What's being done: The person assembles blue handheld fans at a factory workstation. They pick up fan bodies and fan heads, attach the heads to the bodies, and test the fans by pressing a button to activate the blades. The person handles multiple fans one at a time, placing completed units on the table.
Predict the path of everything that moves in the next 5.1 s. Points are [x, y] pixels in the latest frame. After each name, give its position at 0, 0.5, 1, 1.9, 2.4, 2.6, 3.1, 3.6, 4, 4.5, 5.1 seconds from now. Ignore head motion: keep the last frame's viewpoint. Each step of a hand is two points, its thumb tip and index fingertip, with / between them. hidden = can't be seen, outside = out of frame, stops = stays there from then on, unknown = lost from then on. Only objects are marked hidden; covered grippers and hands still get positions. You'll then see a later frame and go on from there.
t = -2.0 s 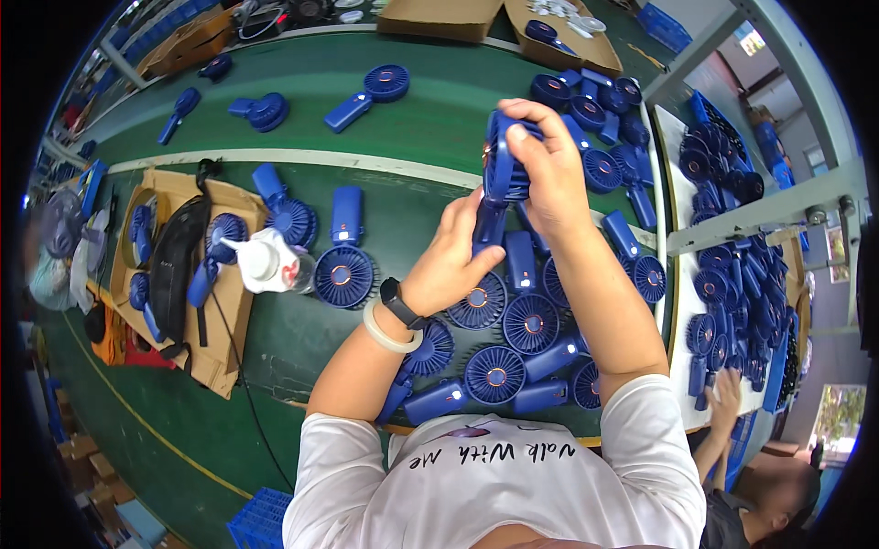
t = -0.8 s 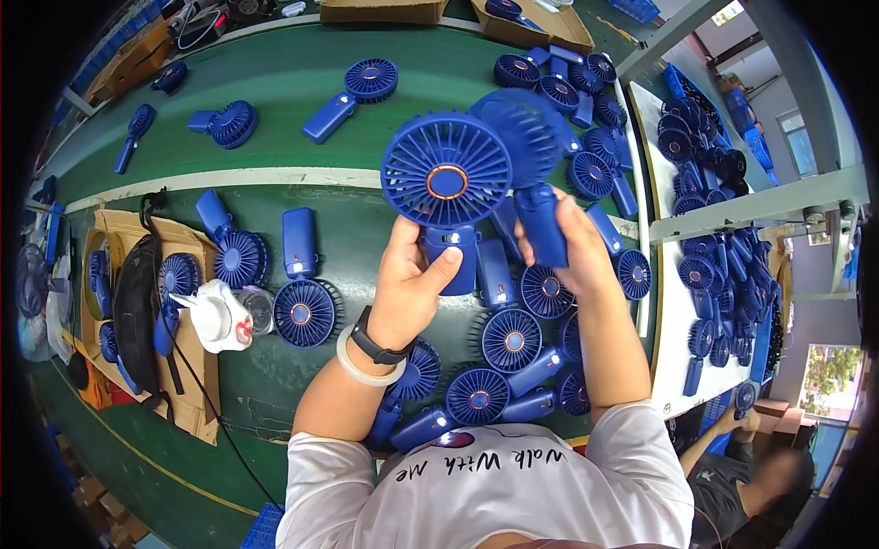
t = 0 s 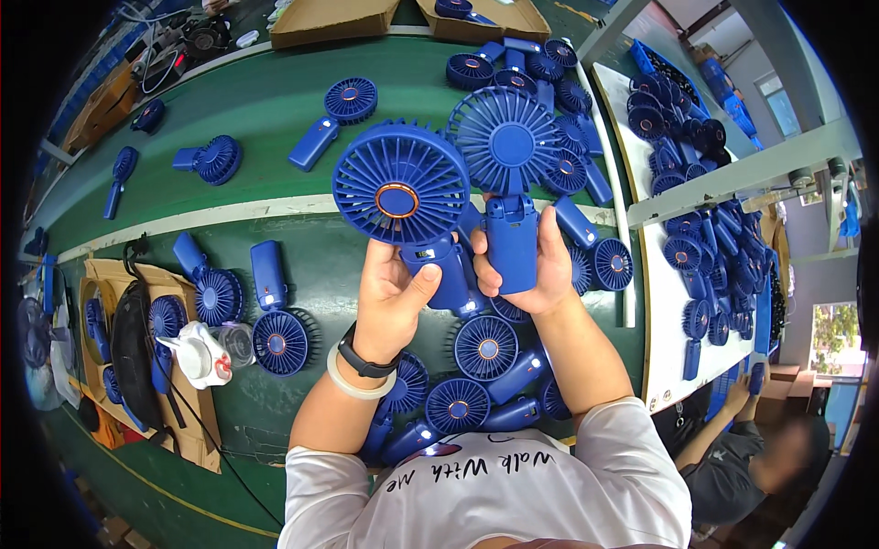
blue handheld fan: [403, 215] [406, 219] [404, 206] [392, 222] [402, 274] [376, 292] [270, 293] [277, 290] [277, 290] [344, 239] [323, 258]
blue handheld fan: [510, 183] [508, 183] [499, 187] [490, 192] [452, 287] [431, 308] [412, 257] [407, 280] [379, 265] [390, 219] [371, 226]
blue handheld fan: [336, 117] [336, 117] [336, 117] [336, 117] [336, 117] [336, 117] [336, 117] [336, 117] [336, 117] [485, 116] [545, 114]
right hand: [557, 203]/[485, 195] [554, 200]/[487, 190] [497, 224]/[487, 201] [477, 229]/[475, 208] [448, 269]/[429, 148] [431, 305]/[355, 169] [382, 298]/[330, 285] [365, 338]/[356, 327] [349, 282]/[332, 256] [434, 133]/[446, 128] [525, 155]/[525, 124]

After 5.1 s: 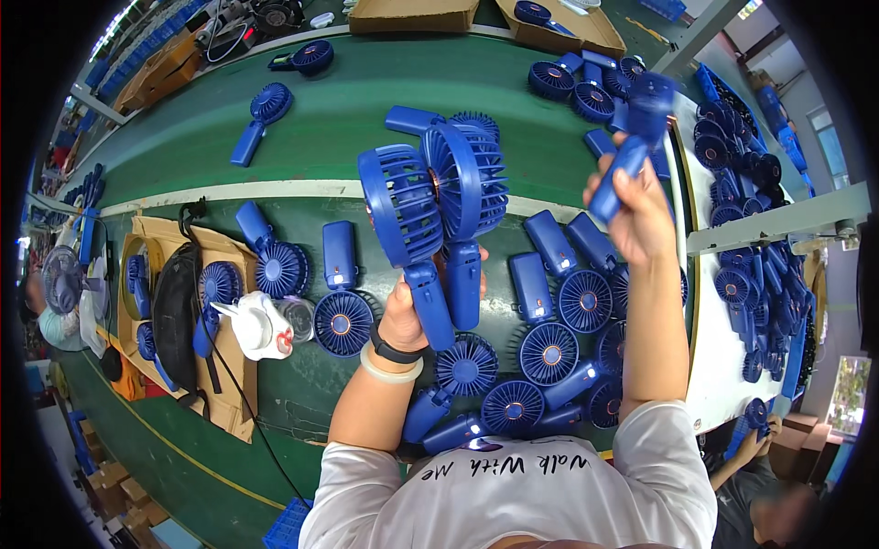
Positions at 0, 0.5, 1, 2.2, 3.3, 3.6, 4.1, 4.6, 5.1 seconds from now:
blue handheld fan: [412, 244] [418, 265] [446, 318] [711, 382] hidden hidden hidden hidden hidden
blue handheld fan: [464, 220] [474, 242] [496, 274] [734, 370] hidden hidden hidden hidden hidden
blue handheld fan: [636, 137] [579, 204] [582, 234] hidden hidden hidden hidden hidden hidden
blue handheld fan: [442, 128] [442, 128] [442, 128] [545, 167] [464, 242] [442, 234] [434, 235] [440, 224] [503, 185]
blue handheld fan: [543, 329] [543, 329] [543, 329] [543, 329] [543, 329] [520, 302] [554, 246] [561, 242] [618, 197]
blue handheld fan: [573, 280] [573, 280] [573, 280] [573, 280] [573, 280] [573, 280] [573, 280] [535, 341] [531, 341]
left hand: [400, 288]/[466, 237] [425, 318]/[475, 252] [486, 366]/[513, 266] [508, 191]/[529, 194] [481, 312]/[478, 236] [483, 287]/[461, 236] [460, 275]/[452, 234] [463, 262]/[449, 216] [505, 225]/[494, 182]
right hand: [613, 173]/[611, 142] [570, 244]/[568, 214] [571, 283]/[568, 236] [705, 396]/[733, 378] [530, 274]/[512, 266] [535, 254]/[503, 240] [596, 267]/[603, 227] [594, 279]/[564, 283] [649, 236]/[596, 208]

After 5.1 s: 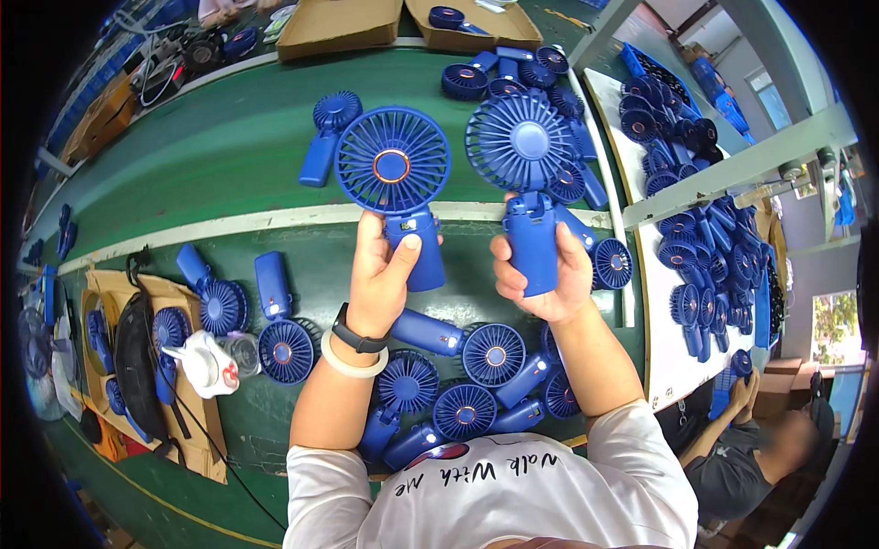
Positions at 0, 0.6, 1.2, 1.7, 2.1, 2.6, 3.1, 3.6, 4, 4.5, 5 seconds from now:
blue handheld fan: [401, 195] [399, 185] [403, 194] [376, 191] [370, 197] [366, 192] [352, 202] [350, 200] [364, 201] stops
blue handheld fan: [525, 185] [526, 177] [522, 180] [516, 185] [516, 186] [413, 168] [393, 164] [392, 166] [408, 173] stops
blue handheld fan: [330, 129] [330, 129] [330, 129] [330, 129] [330, 129] [330, 129] [455, 126] [492, 186] [498, 205] [510, 207] [511, 200]
left hand: [415, 234]/[402, 193] [420, 223]/[404, 191] [452, 259]/[442, 221] [439, 252]/[423, 213] [439, 262]/[421, 204] [428, 249]/[408, 190] [420, 244]/[390, 184] [419, 242]/[389, 186] [429, 249]/[399, 191] [432, 251]/[405, 195] [427, 246]/[402, 192]
right hand: [569, 218]/[508, 200] [537, 213]/[510, 190] [505, 215]/[502, 190] [503, 222]/[501, 194] [499, 223]/[499, 194] [501, 167]/[502, 138] [451, 176]/[463, 138] [502, 279]/[485, 217] [501, 240]/[490, 217] [498, 248]/[497, 214] [492, 252]/[501, 206]

